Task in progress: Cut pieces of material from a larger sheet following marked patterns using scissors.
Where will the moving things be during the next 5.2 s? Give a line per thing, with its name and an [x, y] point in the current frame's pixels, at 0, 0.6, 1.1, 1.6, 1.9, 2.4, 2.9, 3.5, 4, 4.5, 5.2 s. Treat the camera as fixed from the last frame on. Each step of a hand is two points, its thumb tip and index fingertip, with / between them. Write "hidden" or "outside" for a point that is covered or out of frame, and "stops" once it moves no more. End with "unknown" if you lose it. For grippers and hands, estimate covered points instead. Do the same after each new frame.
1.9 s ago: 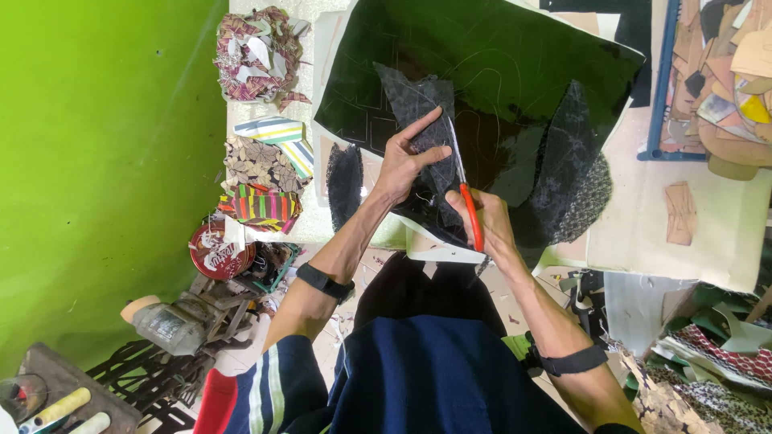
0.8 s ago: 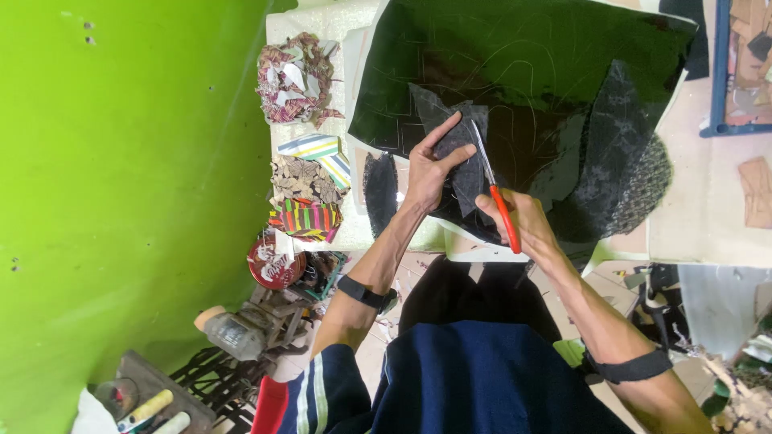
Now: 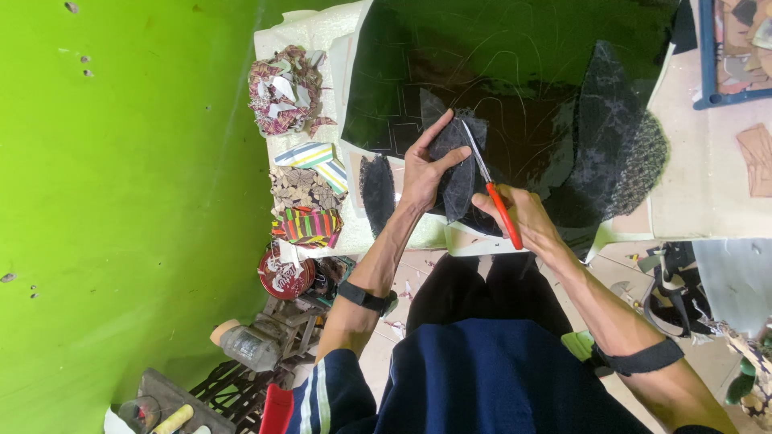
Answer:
orange-handled scissors: [491, 187] [493, 193] [496, 192] [495, 190] [498, 191] [497, 188] [498, 184] [501, 183] [506, 180] stops
dark grey leaf-shaped fabric piece: [456, 157] [455, 161] [455, 166] [460, 164] [462, 166] [466, 173] [467, 169] [469, 176] [471, 191] [470, 196] [434, 141]
left hand: [468, 154]/[453, 113] [459, 149]/[446, 109] [466, 157]/[456, 112] [469, 156]/[460, 111] [471, 156]/[461, 109] [477, 165]/[468, 113] [473, 157]/[467, 123] [481, 170]/[478, 130] [485, 181]/[489, 139] [485, 187]/[494, 147] [416, 142]/[408, 133]
right hand: [476, 198]/[499, 216] [479, 206]/[503, 225] [482, 205]/[506, 224] [481, 201]/[500, 218] [483, 204]/[505, 226] [484, 202]/[504, 221] [481, 197]/[501, 217] [486, 193]/[504, 217] [489, 191]/[506, 213] [496, 189]/[512, 216] [494, 192]/[515, 217]

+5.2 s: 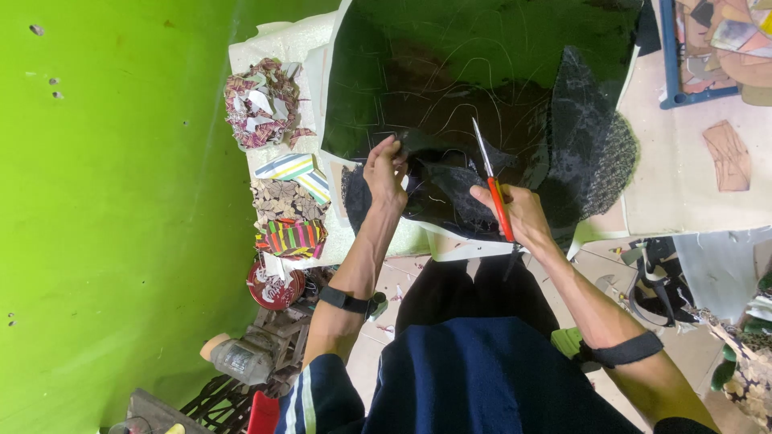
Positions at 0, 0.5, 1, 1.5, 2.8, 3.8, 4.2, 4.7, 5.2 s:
orange-handled scissors: [492, 181] [481, 191] [478, 189] [482, 182] [483, 185] [496, 181] [500, 177] stops
dark grey leaf-shaped fabric piece: [416, 145] [444, 164] [418, 115] [434, 118] [449, 163] [469, 171] [477, 175] [472, 184] [437, 179]
left hand: [398, 147]/[390, 138] [440, 162]/[431, 132] [453, 140]/[437, 116] [463, 143]/[448, 117] [463, 156]/[459, 122] [481, 169]/[479, 126] [486, 176]/[484, 125] [486, 181]/[488, 132] [443, 186]/[443, 138]
right hand: [476, 193]/[498, 216] [467, 203]/[489, 224] [464, 197]/[477, 210] [466, 190]/[487, 212] [471, 194]/[480, 210] [480, 192]/[493, 211] [483, 186]/[497, 205] [487, 181]/[502, 205] [483, 186]/[511, 205]

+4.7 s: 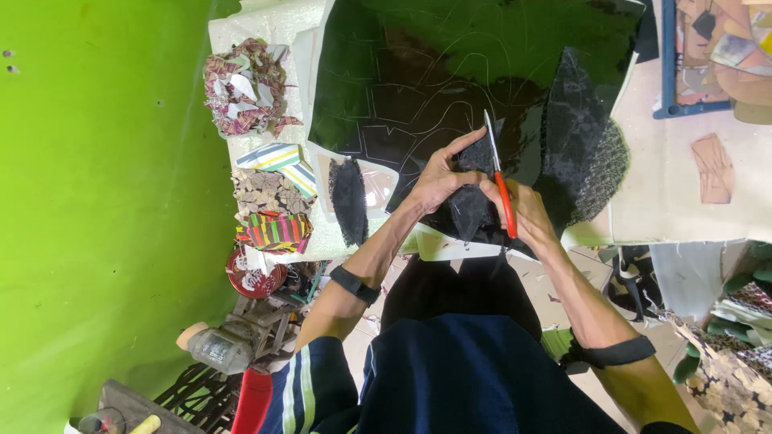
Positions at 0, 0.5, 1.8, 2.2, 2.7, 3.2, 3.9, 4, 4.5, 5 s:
orange-handled scissors: [498, 176] [495, 174] [500, 148] [488, 181] [464, 195] [466, 180] [491, 174] [496, 171] [484, 177] [481, 176]
dark grey leaf-shaped fabric piece: [472, 187] [436, 179] [346, 196] stops
dark grey angular fabric piece: hidden hidden [453, 186] [404, 114] [393, 108] [406, 122] [453, 158] [453, 157] [452, 173] [449, 179]
left hand: [482, 182]/[487, 131] [438, 185]/[441, 135] [445, 199]/[460, 186] [414, 134]/[399, 103] [416, 129]/[397, 97] [425, 136]/[416, 111] [452, 155]/[451, 106] [452, 146]/[443, 108] [455, 154]/[458, 122] [455, 163]/[458, 125]
right hand: [484, 182]/[496, 206] [478, 186]/[505, 206] [479, 178]/[502, 165] [471, 203]/[488, 196] [450, 208]/[464, 214] [450, 192]/[464, 203] [486, 190]/[486, 199] [488, 184]/[486, 196] [473, 184]/[478, 205] [469, 185]/[481, 207]

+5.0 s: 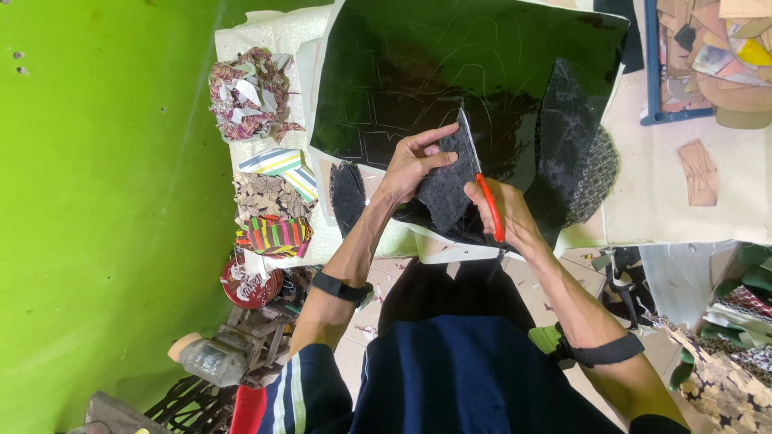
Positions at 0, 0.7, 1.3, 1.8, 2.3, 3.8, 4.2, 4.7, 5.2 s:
orange-handled scissors: [479, 176] [479, 177] [488, 178] [475, 183] [462, 184] stops
dark grey angular fabric piece: [448, 178] [440, 182] [438, 164] [407, 138] [411, 123] [404, 99] [403, 102] [407, 109] [412, 109]
left hand: [454, 163]/[456, 126] [446, 168]/[454, 135] [431, 152]/[426, 116] [416, 141]/[358, 107] [426, 139]/[414, 111] [428, 140]/[403, 88] [425, 137]/[412, 97] [437, 145]/[422, 102] [439, 151]/[425, 102]
right hand: [467, 184]/[479, 207] [469, 179]/[486, 211] [479, 179]/[480, 208] [466, 189]/[470, 210] [453, 188]/[456, 208] [451, 203]/[472, 219] [450, 201]/[467, 218] stops

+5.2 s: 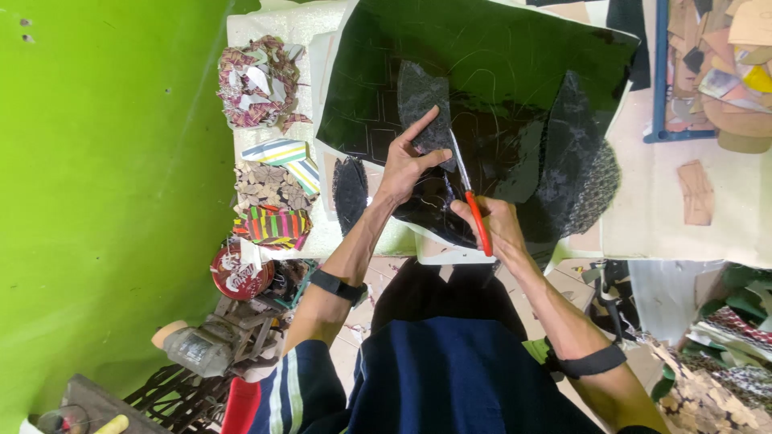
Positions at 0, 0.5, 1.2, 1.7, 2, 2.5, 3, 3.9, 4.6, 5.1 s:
orange-handled scissors: [469, 194] [472, 191] [472, 188] [471, 186] [472, 192] [472, 190] [474, 190] [473, 192] [479, 201] [610, 200]
dark grey angular fabric piece: [426, 115] [436, 126] [436, 138] [440, 150] [442, 156] [443, 170] [448, 186] [447, 205] [358, 201] [338, 201]
left hand: [449, 158]/[439, 109] [455, 168]/[448, 121] [456, 171]/[447, 120] [455, 170]/[448, 122] [447, 159]/[438, 118] [451, 174]/[446, 126] [457, 187]/[457, 135] [453, 202]/[457, 153] [371, 200]/[365, 158] [445, 128]/[435, 94]
right hand: [454, 204]/[470, 225] [458, 200]/[474, 222] [456, 202]/[475, 222] [457, 199]/[476, 217] [456, 206]/[474, 226] [457, 203]/[477, 221] [459, 199]/[474, 214] [456, 200]/[477, 224] [462, 213]/[489, 231] [572, 205]/[611, 218]

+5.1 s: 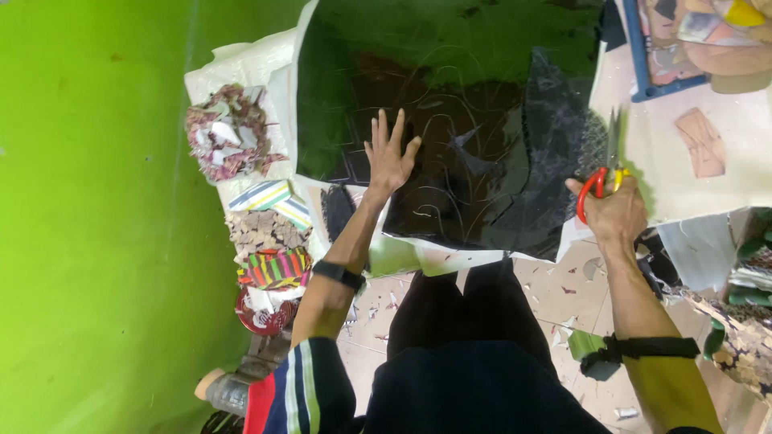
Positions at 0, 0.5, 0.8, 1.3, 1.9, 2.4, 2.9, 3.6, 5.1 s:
orange-handled scissors: [606, 171] [597, 166] [623, 160] [668, 165] [715, 192] [705, 224] [658, 244] [647, 241] [607, 224]
large dark patterned fabric piece: [560, 142] [552, 151] [573, 158] [605, 180] [624, 217] [613, 249] [583, 278] [576, 271] [546, 254]
left hand: [418, 143]/[398, 112] [480, 176]/[474, 145] [502, 227]/[506, 196] [501, 266]/[502, 259] [512, 294]/[508, 260] [478, 271]/[473, 250] [515, 306]/[502, 275] [422, 252]/[413, 232] [422, 246]/[412, 239]
right hand: [567, 186]/[613, 188] [571, 181]/[602, 177] [607, 173]/[625, 171] [621, 174]/[652, 177] [646, 211]/[690, 203] [643, 247]/[672, 234] [606, 270]/[635, 255] [597, 266]/[624, 252] [567, 247]/[590, 236]

